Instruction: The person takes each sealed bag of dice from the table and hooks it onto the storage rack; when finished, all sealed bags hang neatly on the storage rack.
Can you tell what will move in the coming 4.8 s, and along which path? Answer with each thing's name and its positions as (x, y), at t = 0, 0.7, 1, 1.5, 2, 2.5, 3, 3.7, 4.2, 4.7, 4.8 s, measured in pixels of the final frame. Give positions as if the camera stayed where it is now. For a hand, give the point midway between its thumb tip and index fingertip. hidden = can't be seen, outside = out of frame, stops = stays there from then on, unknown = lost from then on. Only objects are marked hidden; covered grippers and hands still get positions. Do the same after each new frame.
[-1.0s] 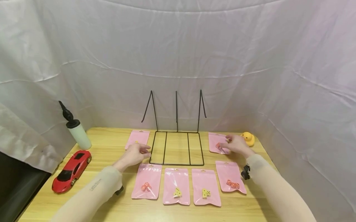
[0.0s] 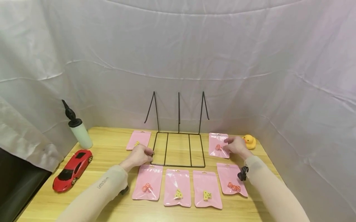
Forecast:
pink bag of red dice: (219, 146) (221, 143) (222, 142) (223, 142) (220, 144) (215, 149) (213, 144) (208, 136) (207, 134) (208, 131) (207, 130)
right hand: (225, 145) (227, 140) (228, 139) (231, 139) (229, 143) (228, 149) (225, 145) (220, 136) (219, 134) (219, 131) (219, 130)

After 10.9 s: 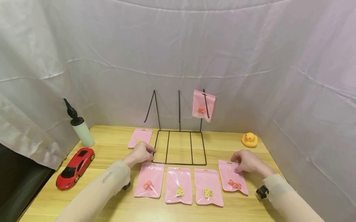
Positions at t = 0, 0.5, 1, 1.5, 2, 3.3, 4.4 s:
pink bag of red dice: (233, 177) (233, 176) (233, 175) (231, 172) (231, 169) (217, 151) (209, 133)
right hand: (235, 167) (234, 166) (237, 162) (236, 159) (236, 156) (225, 142) (220, 124)

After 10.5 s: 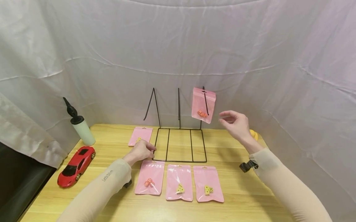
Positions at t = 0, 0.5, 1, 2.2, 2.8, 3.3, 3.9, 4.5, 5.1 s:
pink bag of yellow dice: (208, 184) (208, 184) (208, 183) (208, 178) (207, 173) (209, 166) (204, 157) (198, 148) (187, 141)
right hand: (221, 118) (211, 160) (210, 170) (212, 164) (214, 161) (214, 158) (211, 149) (206, 140) (197, 132)

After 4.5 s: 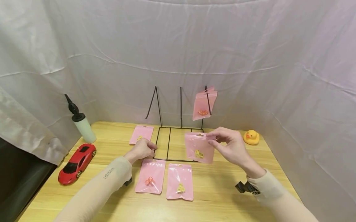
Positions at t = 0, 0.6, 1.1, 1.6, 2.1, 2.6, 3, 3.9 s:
pink bag of yellow dice: (200, 148) (189, 141) (182, 135) (182, 132) (180, 130) (182, 128) (181, 124) (180, 117)
right hand: (208, 140) (199, 132) (193, 126) (191, 122) (190, 120) (191, 116) (190, 113) (189, 106)

